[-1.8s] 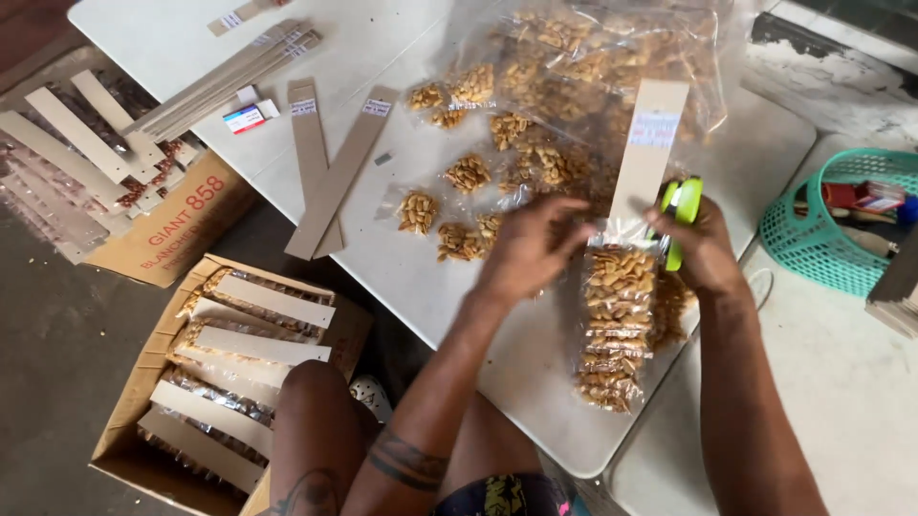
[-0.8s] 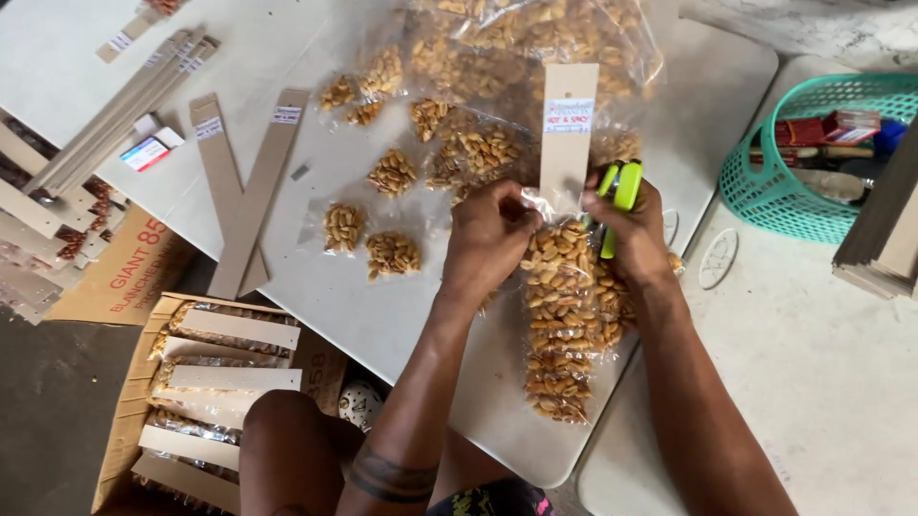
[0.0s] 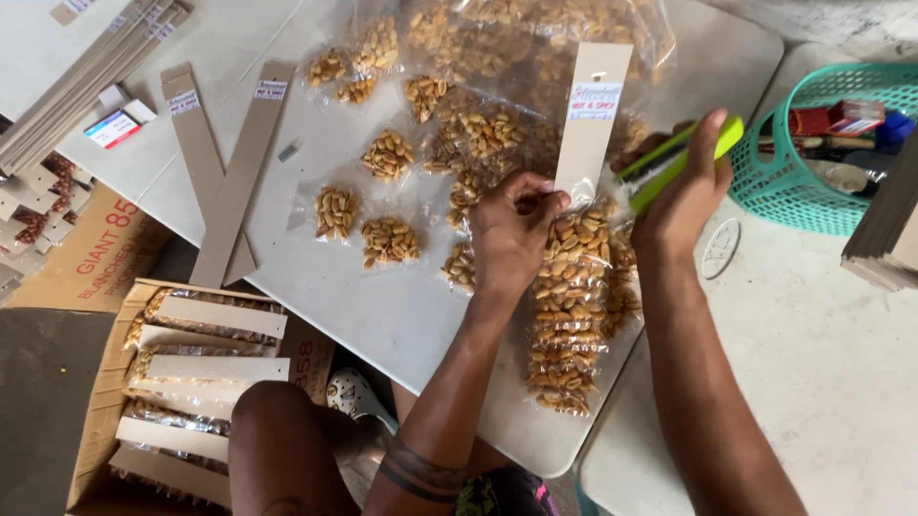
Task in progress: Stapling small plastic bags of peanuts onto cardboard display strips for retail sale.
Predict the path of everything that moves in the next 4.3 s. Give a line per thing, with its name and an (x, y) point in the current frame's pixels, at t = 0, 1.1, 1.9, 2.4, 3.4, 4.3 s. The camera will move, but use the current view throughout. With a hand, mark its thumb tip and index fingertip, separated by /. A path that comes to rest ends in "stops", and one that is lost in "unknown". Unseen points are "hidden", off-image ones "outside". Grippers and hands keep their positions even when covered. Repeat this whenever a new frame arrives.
lime green stapler: (680, 161) (616, 172) (627, 167) (621, 169) (618, 146) (618, 173)
cardboard strip filled with peanut bags: (578, 229) (570, 244) (571, 247) (568, 243) (579, 258) (565, 260)
small bag of peanuts: (336, 211) (339, 220) (577, 220) (569, 225) (574, 240) (562, 237)
left hand: (569, 197)/(554, 191) (346, 226)/(317, 219) (562, 190)/(551, 156) (556, 189)/(547, 176) (563, 203)/(573, 188) (406, 161)/(408, 153)
right hand: (712, 118)/(669, 139) (564, 176)/(590, 156) (570, 168)/(591, 155) (563, 172)/(593, 154) (655, 79)/(620, 112) (550, 169)/(575, 150)

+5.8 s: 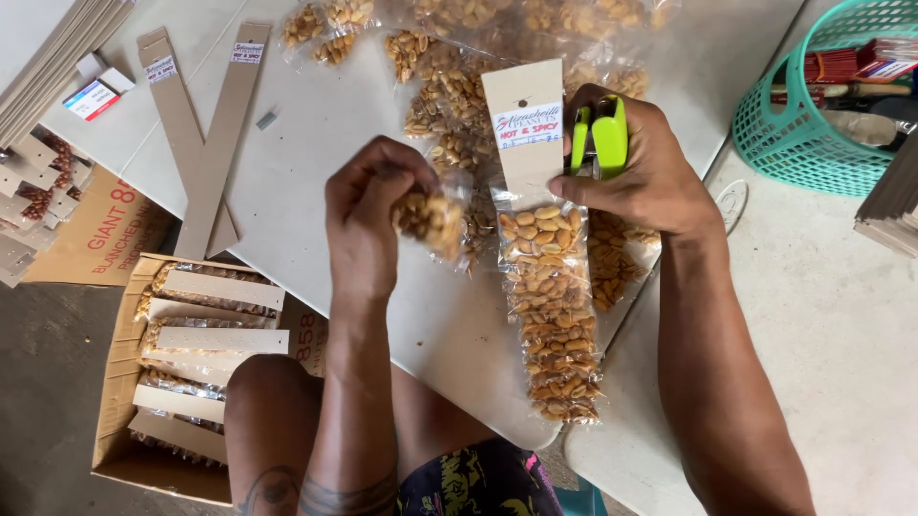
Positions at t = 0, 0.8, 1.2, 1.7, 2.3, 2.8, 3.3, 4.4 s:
lime green stapler: (601, 139) (591, 156) (591, 168) (577, 143) (552, 141) (551, 145) (597, 139) (630, 83)
cardboard strip filled with peanut bags: (544, 244) (537, 260) (537, 268) (534, 249) (530, 243) (528, 249) (552, 236) (543, 236)
small bag of peanuts: (432, 218) (461, 220) (460, 232) (471, 216) (473, 206) (484, 209) (478, 224) (539, 191)
left hand: (410, 177)/(428, 185) (508, 204)/(476, 185) (511, 215)/(492, 199) (508, 197)/(492, 181) (498, 186)/(490, 169) (496, 184)/(485, 182) (466, 192)/(476, 186) (543, 155)/(515, 159)
right hand: (549, 190)/(560, 157) (536, 211)/(548, 168) (533, 222)/(558, 183) (525, 195)/(532, 145) (520, 177)/(522, 133) (520, 181)/(518, 139) (550, 155)/(560, 138) (691, 23)/(628, 52)

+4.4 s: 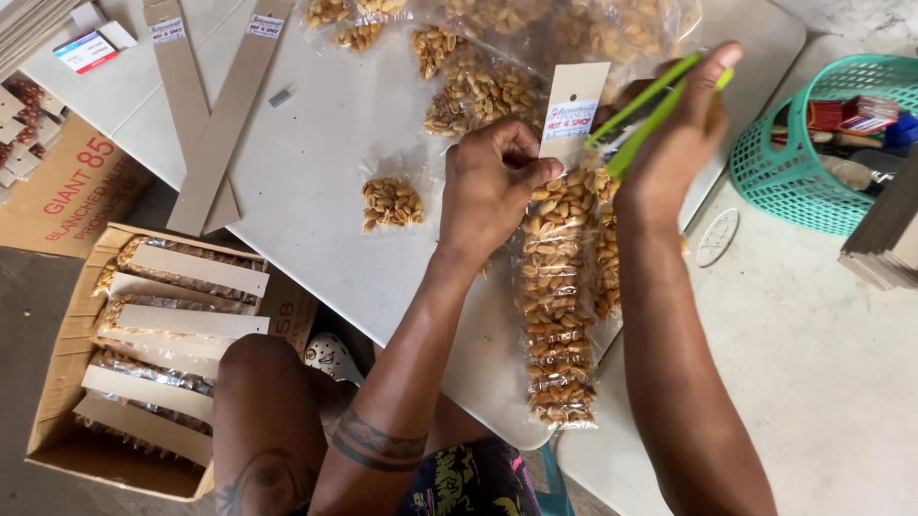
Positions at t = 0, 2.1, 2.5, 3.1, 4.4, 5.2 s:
lime green stapler: (657, 109) hidden hidden outside (686, 211) (680, 258)
cardboard strip filled with peanut bags: (559, 244) (530, 276) stops
small bag of peanuts: (559, 201) (485, 181) (485, 181) (485, 181) (490, 178) (501, 177)
small strip of staples: (280, 97) hidden (260, 148) outside hidden hidden
left hand: (563, 167)/(538, 168) (320, 98)/(314, 71) (274, 155)/(283, 134) outside (500, 133)/(460, 76) (492, 160)/(479, 144)

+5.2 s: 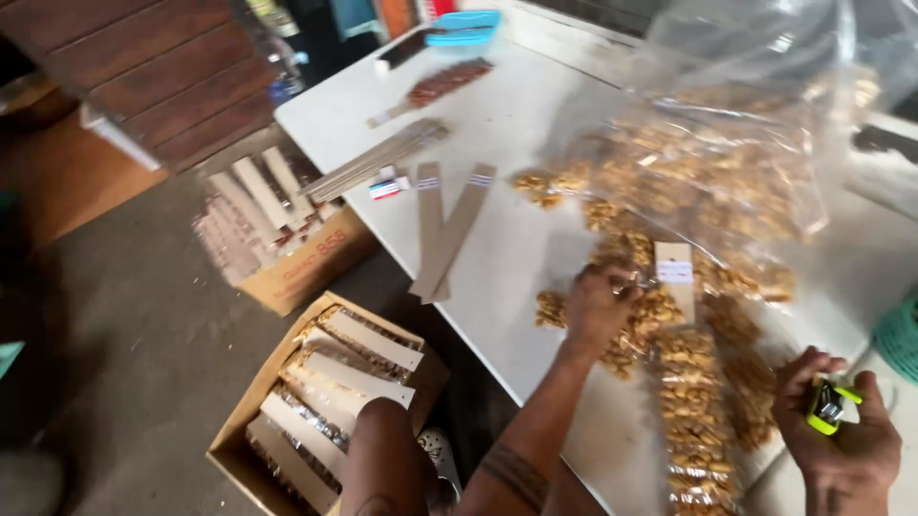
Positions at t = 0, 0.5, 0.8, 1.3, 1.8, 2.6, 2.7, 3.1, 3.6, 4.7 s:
lime green stapler: (829, 404) (704, 281) (694, 279) (735, 305) (734, 299) (765, 255) (752, 251) outside outside outside
cardboard strip filled with peanut bags: (687, 376) (690, 388) (684, 388) (703, 395) (698, 387) (708, 390) (714, 390) (736, 384) (351, 428) (309, 481)
small bag of peanuts: (650, 308) (609, 313) (605, 327) (679, 336) (688, 340) (695, 350) (699, 349) (734, 407) hidden hidden
left hand: (644, 294)/(634, 281) (601, 287)/(594, 281) (595, 307)/(590, 296) (671, 308)/(667, 301) (676, 316)/(666, 300) (693, 317)/(689, 300) (689, 318)/(686, 298) (729, 334)/(740, 314) (334, 386)/(361, 383) (230, 425)/(255, 457)
right hand: (872, 376)/(835, 354) (661, 297)/(690, 293) (668, 302)/(689, 292) (711, 283)/(711, 296) (693, 310)/(699, 292) (747, 230)/(716, 250) (739, 229)/(720, 250) outside outside outside/(373, 447)

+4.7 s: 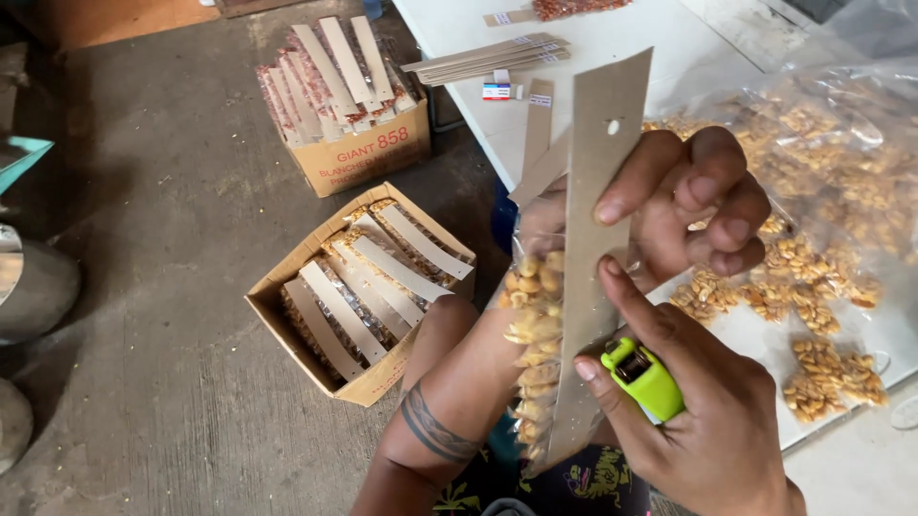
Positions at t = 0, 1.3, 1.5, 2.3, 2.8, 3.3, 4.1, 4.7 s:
lime green stapler: (643, 378) (551, 453) (548, 457) (567, 458) (542, 459) (736, 373) (818, 380) (806, 370)
cardboard strip filled with peanut bags: (581, 272) (321, 261) (345, 298) stops
labeled cardboard strip: (542, 172) (542, 172) (542, 172) (542, 172) (566, 152) (731, 238) (884, 266) (861, 272)
small bag of peanuts: hidden hidden hidden hidden hidden hidden (664, 262) (707, 377)
left hand: (587, 180)/(589, 220) (332, 275)/(329, 281) (404, 383)/(417, 351) (566, 203)/(558, 191) (555, 180)/(555, 169) (708, 300)/(708, 292) (666, 264)/(673, 245) (715, 354)/(715, 343)
right hand: (585, 361)/(613, 270) (535, 440)/(527, 423) (529, 447)/(524, 419) (554, 446)/(536, 434) (528, 451)/(518, 437) (713, 345)/(710, 344) (775, 350)/(793, 363) (761, 344)/(777, 353)

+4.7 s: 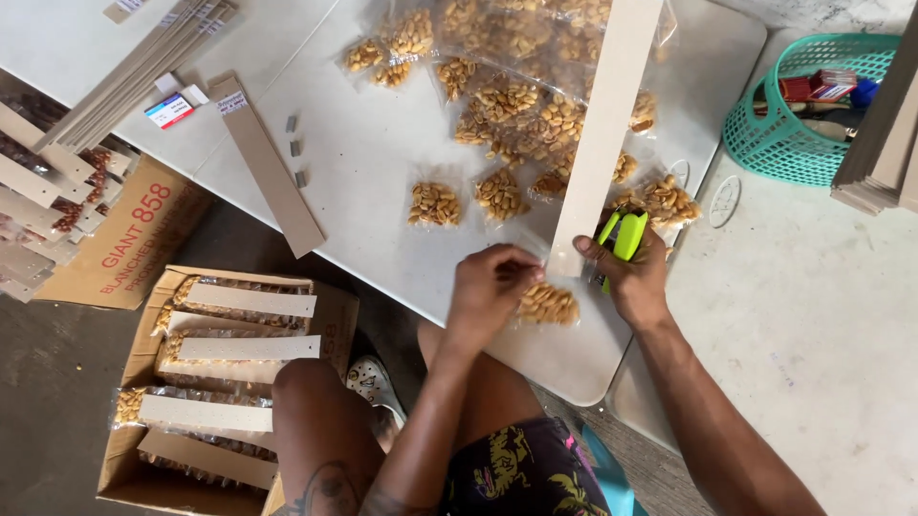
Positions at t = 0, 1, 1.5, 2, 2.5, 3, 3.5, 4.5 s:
lime green stapler: (620, 241) (656, 237) (624, 242) (633, 215) (634, 226) (629, 218) (634, 229) (670, 202)
labeled cardboard strip: (607, 122) (574, 116) (671, 102) (591, 120) (613, 102) (600, 107) (599, 99) (634, 112)
small bag of peanuts: (545, 301) (555, 283) (561, 294) (572, 272) (574, 280) (575, 285) (575, 296) hidden
small bag of peanuts: (500, 283) (500, 283) (500, 283) (521, 298) (509, 266) (544, 249) (574, 268) (592, 272)
left hand: (540, 274)/(535, 261) (548, 259)/(545, 258) (556, 282)/(560, 284) (549, 331)/(537, 266) (492, 263)/(483, 245) (520, 229)/(515, 225) (562, 237)/(558, 227) (579, 240)/(569, 238)
right hand: (572, 238)/(590, 237) (695, 201)/(656, 206) (645, 188)/(624, 204) (584, 228)/(603, 199) (585, 225)/(605, 216) (580, 229)/(595, 206) (609, 213)/(610, 220) (743, 154)/(682, 164)

